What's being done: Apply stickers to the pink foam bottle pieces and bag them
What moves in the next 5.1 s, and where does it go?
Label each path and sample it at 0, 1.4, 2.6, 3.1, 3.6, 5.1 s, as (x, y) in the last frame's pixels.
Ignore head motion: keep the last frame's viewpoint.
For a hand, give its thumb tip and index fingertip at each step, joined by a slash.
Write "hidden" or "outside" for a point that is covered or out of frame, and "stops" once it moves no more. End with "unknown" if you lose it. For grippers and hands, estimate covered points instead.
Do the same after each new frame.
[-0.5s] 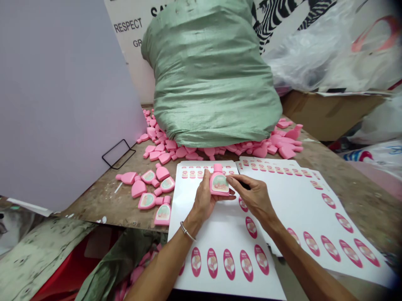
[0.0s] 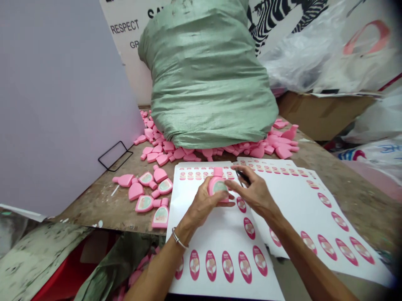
black tweezers: (242, 176) (302, 175) (241, 201) (242, 203) (260, 200) hidden
pink foam bottle piece: (218, 186) (111, 199) stops
pink foam bottle piece: hidden hidden (204, 212) (218, 210) (217, 208) (153, 192)
green dome-shaped sticker: hidden (228, 206) (228, 206) (230, 205) (237, 199) hidden
left hand: (231, 190)/(226, 181) (163, 188)/(163, 179) (214, 205)/(212, 205) (225, 202)/(223, 203) (209, 194)/(220, 199) (164, 187)/(148, 175)
right hand: (224, 178)/(229, 170) (288, 176)/(292, 178) (237, 198)/(237, 198) (236, 201)/(238, 204) (243, 196)/(247, 200) (235, 154)/(239, 151)

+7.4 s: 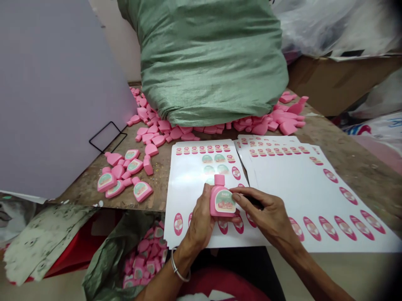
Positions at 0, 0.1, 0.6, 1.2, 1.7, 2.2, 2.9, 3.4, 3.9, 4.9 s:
black tweezers: (252, 201) (252, 201) (239, 186) (198, 131) (221, 172) (224, 180) (225, 181) (222, 180) (216, 137) (229, 196)
pink foam bottle piece: (222, 199) (222, 199) (223, 202) (159, 157) (166, 157) stops
pink foam bottle piece: hidden hidden hidden hidden (197, 180) (200, 186) (198, 183) (199, 183) (160, 179) (155, 176)
green dome-shaped sticker: (211, 184) (211, 184) (211, 184) (211, 184) (211, 184) (211, 184) (204, 185) (200, 184) (163, 182) (155, 176)
left hand: (208, 184)/(225, 190) (207, 184)/(224, 189) (233, 207)/(229, 195) (167, 164)/(162, 152) (205, 174)/(207, 174) (207, 182)/(207, 177) (183, 171)/(198, 172) (194, 173)/(202, 169) (167, 181)/(158, 168) (205, 186)/(203, 187)
right hand: (233, 196)/(231, 193) (232, 197)/(229, 194) (224, 195)/(229, 175) (196, 135)/(198, 133) (220, 168)/(220, 170) (221, 178)/(222, 182) (211, 177)/(216, 178) (206, 179)/(208, 176) (212, 142)/(212, 135) (224, 194)/(225, 196)

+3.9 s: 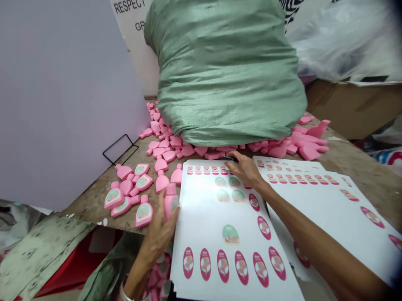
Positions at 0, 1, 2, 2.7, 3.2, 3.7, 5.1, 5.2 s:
black tweezers: (231, 159) (249, 233) (245, 225) (237, 151) (251, 186) (235, 193) (236, 201) (234, 199)
pink foam bottle piece: (171, 203) (165, 197) stops
pink foam bottle piece: hidden (213, 222) (217, 223) (159, 195) (153, 191) stops
pink foam bottle piece: hidden hidden hidden hidden (225, 200) (210, 200) (213, 202) (214, 203)
green dome-shaped sticker: (174, 206) (165, 198) stops
green dome-shaped sticker: (231, 233) (231, 233) (219, 223) hidden hidden hidden hidden hidden
green dome-shaped sticker: (223, 196) (223, 196) (223, 196) (223, 196) (223, 196) (223, 196) (214, 203) (215, 204)
left hand: (179, 207)/(169, 189) (222, 219)/(218, 218) (201, 207)/(218, 208) (167, 196)/(161, 184) (225, 204)/(224, 184) (216, 193)/(217, 195) (202, 189)/(220, 192) (210, 195)/(220, 194)
right hand: (227, 163)/(226, 156) (243, 229)/(243, 231) (228, 224)/(224, 217) (233, 155)/(237, 151) (237, 185)/(244, 190) (235, 192)/(236, 194) (223, 199)/(220, 194) (223, 199)/(222, 193)

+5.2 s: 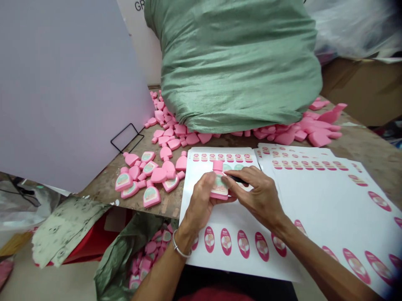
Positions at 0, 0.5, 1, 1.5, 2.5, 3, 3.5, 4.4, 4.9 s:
black tweezers: (239, 180) (287, 138) (266, 156) (259, 177) (269, 179) (268, 170) (263, 168) (256, 166) (255, 165)
pink foam bottle piece: (219, 184) (177, 179) (174, 198) stops
pink foam bottle piece: hidden hidden (247, 168) (231, 182) (236, 182) (238, 184) (209, 181) (171, 177) (171, 177)
left hand: (216, 175)/(225, 175) (188, 173)/(186, 174) (243, 173)/(234, 157) (242, 175)/(239, 177) (229, 166)/(247, 174) (258, 188)/(253, 179) unknown
right hand: (227, 179)/(227, 174) (268, 140)/(278, 139) (256, 153)/(255, 156) (256, 175)/(257, 178) (249, 176)/(245, 175) (244, 176)/(247, 163) (271, 127)/(280, 130) (255, 166)/(256, 167) (250, 164)/(257, 165)

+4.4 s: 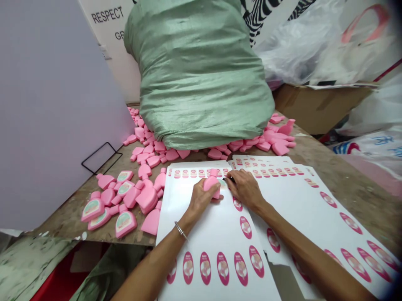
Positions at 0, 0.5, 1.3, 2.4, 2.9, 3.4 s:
black tweezers: (229, 179) (227, 178) (234, 184) (163, 183) (147, 188) (129, 235)
pink foam bottle piece: (160, 180) (160, 180) (160, 180) (160, 180) (149, 179) hidden
pink foam bottle piece: (132, 196) (132, 196) (132, 196) (132, 196) (133, 199) (114, 261)
pink foam bottle piece: (147, 197) (147, 197) (147, 197) (147, 197) (144, 199) (132, 266)
pink foam bottle piece: (212, 186) (211, 185) (213, 187) (88, 202) hidden hidden
green dome-shaped sticker: (222, 184) (219, 186) (214, 189) hidden hidden hidden
left hand: (223, 182)/(217, 183) (220, 180)/(215, 180) (203, 175)/(220, 181) (98, 203)/(87, 190) (103, 172)/(115, 172) (79, 214)/(94, 209)
right hand: (228, 178)/(229, 180) (223, 177)/(229, 178) (221, 182)/(218, 180) (160, 205)/(164, 180) (144, 214)/(149, 186) (134, 263)/(124, 216)

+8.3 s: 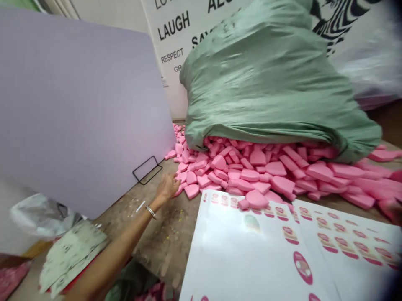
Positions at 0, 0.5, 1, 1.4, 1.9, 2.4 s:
black tweezers: hidden outside (267, 223) (267, 225) (290, 230) (283, 269)
pink foam bottle piece: hidden hidden (221, 244) (235, 229) (233, 229) (238, 248)
green dome-shaped sticker: (252, 222) (252, 222) (252, 222) (252, 222) (259, 219) (241, 248)

